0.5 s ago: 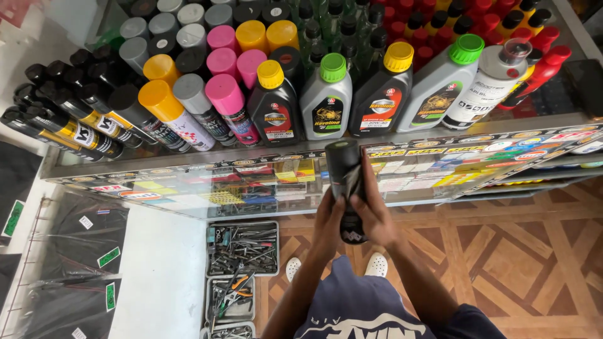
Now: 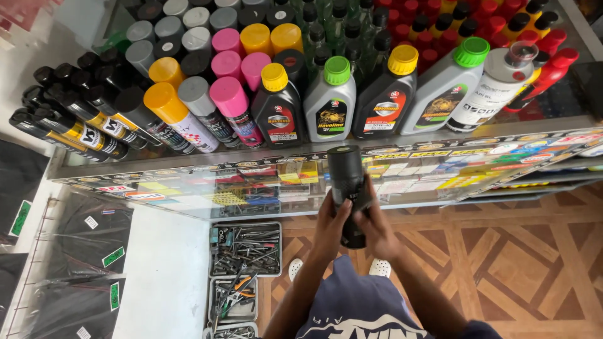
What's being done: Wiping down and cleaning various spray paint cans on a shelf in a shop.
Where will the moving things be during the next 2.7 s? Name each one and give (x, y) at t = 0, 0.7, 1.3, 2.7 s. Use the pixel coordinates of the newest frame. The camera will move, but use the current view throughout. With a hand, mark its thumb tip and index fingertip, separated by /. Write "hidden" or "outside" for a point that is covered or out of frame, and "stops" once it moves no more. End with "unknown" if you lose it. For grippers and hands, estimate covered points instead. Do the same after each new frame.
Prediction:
black spray paint can: (349, 197) (357, 202) (355, 196) (325, 177)
dark wiping cloth: (362, 196) (367, 185) (364, 178) (356, 203)
left hand: (349, 201)/(344, 184) (353, 198)/(349, 185) (352, 192)/(345, 181) (345, 185)/(335, 177)
right hand: (355, 215)/(365, 178) (359, 204)/(370, 165) (357, 200)/(366, 160) (358, 222)/(357, 194)

